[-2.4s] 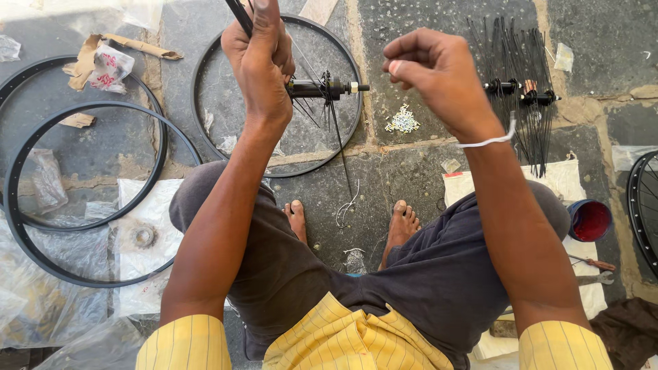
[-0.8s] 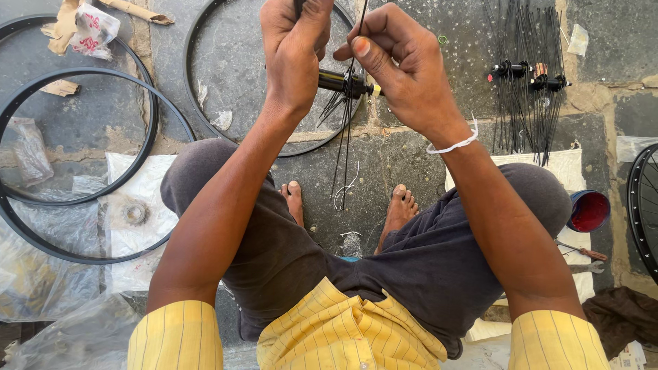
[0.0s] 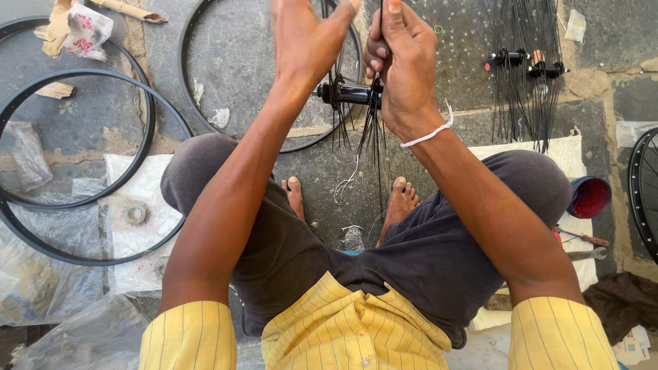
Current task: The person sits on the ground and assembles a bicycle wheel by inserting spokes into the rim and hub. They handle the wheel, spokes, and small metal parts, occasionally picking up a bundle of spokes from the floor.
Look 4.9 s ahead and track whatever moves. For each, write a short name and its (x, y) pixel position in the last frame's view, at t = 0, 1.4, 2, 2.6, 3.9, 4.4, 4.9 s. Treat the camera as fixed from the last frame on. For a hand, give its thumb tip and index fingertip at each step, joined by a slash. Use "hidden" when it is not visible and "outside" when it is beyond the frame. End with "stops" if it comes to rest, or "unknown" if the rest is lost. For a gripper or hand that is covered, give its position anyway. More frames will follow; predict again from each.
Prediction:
black wheel hub with spokes: (353, 95) (389, 71) (454, 79) (436, 80) (354, 139) (357, 133) (359, 129)
black bicycle rim: (270, 65) (270, 65) (270, 65) (175, 33) (308, 70) (317, 70) (317, 69)
left hand: outside outside (258, 151)/(251, 152) outside (342, 51)/(322, 27) (354, 69)/(336, 59) (354, 73)/(337, 61)
right hand: (395, 4)/(379, 42) (435, 7)/(437, 25) (571, 3)/(528, 44) outside/(504, 31) (367, 69)/(373, 106) (360, 73)/(358, 102) (356, 71)/(351, 99)

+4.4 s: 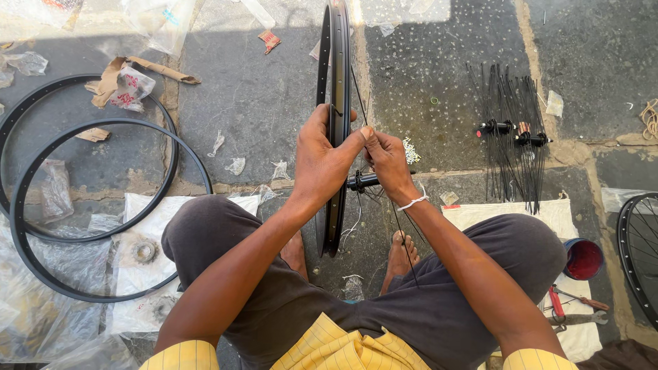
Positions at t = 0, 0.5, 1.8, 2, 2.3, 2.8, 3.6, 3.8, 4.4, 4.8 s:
black wheel hub with spokes: (363, 181) (365, 178) (366, 118) (364, 107) (356, 103) (342, 100) (338, 105) (340, 100) (348, 153) (345, 157)
black bicycle rim: (334, 128) (334, 129) (347, 133) (344, 116) (339, 111) (340, 115) (341, 118) (341, 117) (372, 145) (379, 143)
left hand: (365, 131)/(350, 121) (365, 134)/(351, 123) (367, 125)/(369, 126) (364, 112)/(367, 137) (358, 106)/(359, 142) (354, 101)/(358, 129) (351, 109)/(361, 131) (351, 105)/(362, 126) (401, 132)/(389, 155) (411, 134)/(402, 155)
right hand: (368, 131)/(365, 155) (365, 130)/(360, 152) (386, 164)/(383, 158) (380, 173)/(374, 169) (410, 150)/(408, 154) (393, 160)/(397, 159) (405, 153)/(405, 152) (407, 136)/(404, 140) (406, 47)/(399, 48) (416, 44)/(408, 44)

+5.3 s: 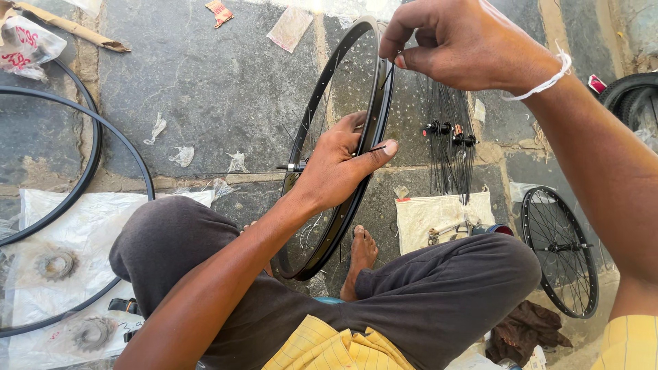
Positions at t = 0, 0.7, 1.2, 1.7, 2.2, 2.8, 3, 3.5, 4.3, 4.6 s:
black wheel hub with spokes: (306, 168) (306, 169) (307, 169) (307, 171) (301, 167) (290, 169) (283, 170) stops
black bicycle rim: (336, 149) (336, 149) (334, 149) (336, 150) (332, 139) (320, 139) (314, 139) stops
small silver spoke nipple: (395, 61) (399, 61) (393, 56) (387, 50) (381, 44) (368, 36) (365, 41) stops
left hand: (393, 150)/(380, 163) (394, 153)/(381, 167) (395, 151)/(382, 164) (396, 152)/(382, 163) (383, 136)/(368, 158) (380, 128)/(374, 140) (379, 131)/(379, 137) (380, 130)/(368, 151) stops
right hand: (400, 62)/(389, 54) (380, 51)/(405, 60) (379, 57)/(407, 61) (379, 72)/(403, 65) (419, 149)/(433, 159) (412, 118)/(387, 112) (378, 122)/(364, 110) (378, 133)/(415, 117) (376, 108)/(410, 98) (365, 115)/(373, 88)

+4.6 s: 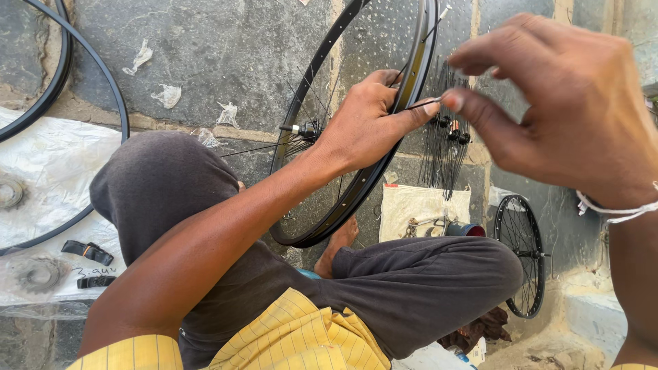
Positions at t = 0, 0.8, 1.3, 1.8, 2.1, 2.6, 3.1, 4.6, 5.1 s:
black wheel hub with spokes: (314, 131) (360, 123) (362, 93) (363, 90) (358, 98) (344, 110) (334, 106) (290, 124) (288, 121)
black bicycle rim: (355, 107) (353, 129) (347, 92) (350, 90) (347, 100) (340, 102) (321, 82) (328, 105) (327, 102)
small silver spoke nipple: (439, 99) hidden hidden hidden hidden hidden (327, 25) hidden hidden
left hand: (433, 113)/(410, 132) (387, 103)/(360, 71) (338, 123)/(321, 96) (349, 122)/(330, 94) (357, 135)/(346, 101) (353, 128)/(333, 112) (332, 135)/(310, 124) (369, 137)/(357, 117) (372, 138)/(367, 112)
right hand: (447, 92)/(465, 64) (309, 152)/(317, 140) (288, 126)/(295, 123) (294, 123)/(295, 124) (320, 109)/(308, 97) (313, 116)/(307, 113) (333, 156)/(337, 158) (370, 125)/(393, 96) (368, 109)/(407, 107)

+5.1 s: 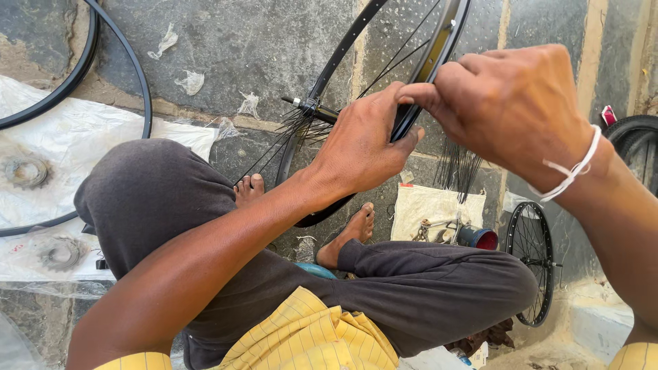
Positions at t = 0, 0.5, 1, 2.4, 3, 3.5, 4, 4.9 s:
black wheel hub with spokes: (325, 113) (325, 116) hidden (406, 111) (389, 80) (367, 98) (334, 110) (337, 111)
black bicycle rim: (370, 92) (368, 103) (397, 121) (384, 112) (375, 73) (388, 105) (369, 111) (372, 107)
left hand: (419, 136)/(415, 105) (417, 133)/(399, 119) (414, 147)/(403, 94) (389, 155)/(398, 115) (388, 148)/(375, 120) (399, 152)/(399, 121) (406, 155)/(407, 108) (411, 155)/(413, 122)
right hand: (418, 103)/(466, 103) (468, 42)/(485, 86) (345, 120)/(354, 105) (387, 107)/(388, 107) (373, 137)/(377, 138) (452, 87)/(452, 78) (438, 118)/(441, 105) (425, 136)/(447, 106)

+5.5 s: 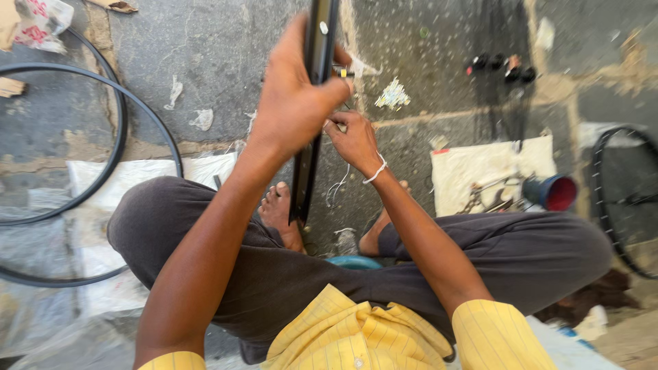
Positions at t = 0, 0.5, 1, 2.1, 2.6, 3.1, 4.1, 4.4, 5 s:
black wheel hub with spokes: (306, 74) (331, 56) (337, 44) (343, 55) (328, 39) (305, 79) (290, 93) (290, 92) (305, 82)
black bicycle rim: (313, 98) (314, 68) (320, 50) (323, 60) (314, 43) (336, 84) (325, 82) (325, 80) (342, 93)
left hand: (341, 87)/(334, 28) (325, 85)/(305, 77) (333, 78)/(313, 55) (351, 94)/(320, 92) (340, 88)/(313, 92) (373, 98)/(362, 73) (376, 105)/(366, 82) (375, 105)/(364, 87) (387, 119)/(346, 55)
right hand: (327, 123)/(332, 122) (295, 98)/(297, 89) (304, 86)/(300, 85) (382, 111)/(386, 109) (389, 104)/(394, 104) (368, 59)/(362, 47) (359, 80)/(394, 71) (352, 80)/(377, 70) (452, 4)/(450, 23)

